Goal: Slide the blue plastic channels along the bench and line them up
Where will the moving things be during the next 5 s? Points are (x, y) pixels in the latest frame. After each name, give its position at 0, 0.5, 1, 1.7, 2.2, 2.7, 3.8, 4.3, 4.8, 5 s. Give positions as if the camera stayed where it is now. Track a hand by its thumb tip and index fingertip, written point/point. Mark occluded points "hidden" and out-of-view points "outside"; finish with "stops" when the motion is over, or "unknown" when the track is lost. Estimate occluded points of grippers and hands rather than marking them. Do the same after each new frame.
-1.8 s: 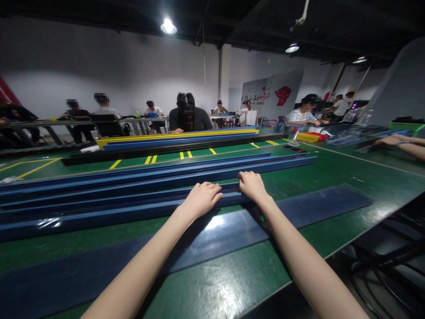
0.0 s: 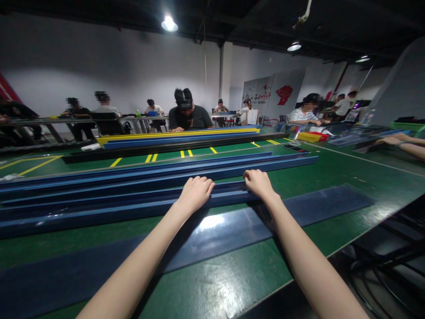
long blue plastic channel: (133, 208) (132, 209) (133, 209) (133, 208) (133, 208) (138, 205) stops
left hand: (214, 184)/(210, 190) (222, 191)/(224, 189) (220, 191)/(221, 188) (217, 186)/(213, 189) (220, 192)/(220, 189) (232, 202)/(225, 195) (225, 202)/(229, 191) (225, 201)/(229, 190) (225, 202)/(228, 194) (224, 202)/(228, 194)
right hand: (248, 177)/(245, 179) (237, 180)/(233, 180) (243, 179)/(238, 179) (247, 181)/(241, 181) (242, 181)/(237, 181) (258, 176)/(250, 172) (253, 179)/(254, 187) (253, 181)/(257, 188) stops

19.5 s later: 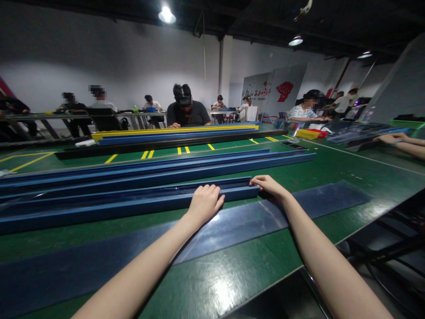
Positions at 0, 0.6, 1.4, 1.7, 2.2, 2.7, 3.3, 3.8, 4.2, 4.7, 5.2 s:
long blue plastic channel: (133, 204) (132, 203) (126, 203) (125, 203) (123, 204) (125, 204) (131, 203) stops
left hand: (223, 196)/(217, 196) (223, 196)/(217, 197) (211, 193)/(213, 188) (204, 182)/(209, 179) (200, 185)/(203, 189) (212, 187)/(206, 193) (209, 199)/(206, 197) stops
right hand: (252, 182)/(250, 186) (252, 179)/(253, 184) (223, 177)/(227, 185) (221, 178)/(223, 185) (221, 180)/(223, 187) (225, 178)/(228, 185) (237, 176)/(240, 184) (237, 177)/(240, 185) (237, 177)/(239, 185) (230, 181)/(235, 189) (229, 185)/(229, 187)

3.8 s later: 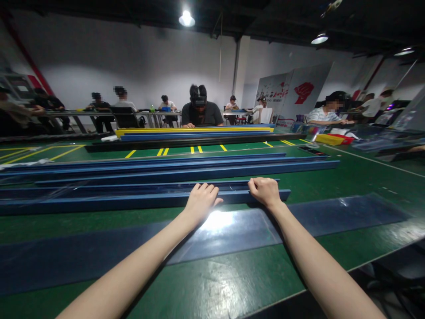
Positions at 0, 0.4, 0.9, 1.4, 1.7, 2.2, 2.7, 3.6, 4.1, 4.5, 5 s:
right hand: (251, 180)/(253, 188) (251, 180)/(252, 189) (244, 184)/(248, 192) (242, 188)/(241, 190) (241, 188)/(242, 191) (242, 188)/(242, 190) (243, 188)/(241, 189) (239, 192)/(235, 193) stops

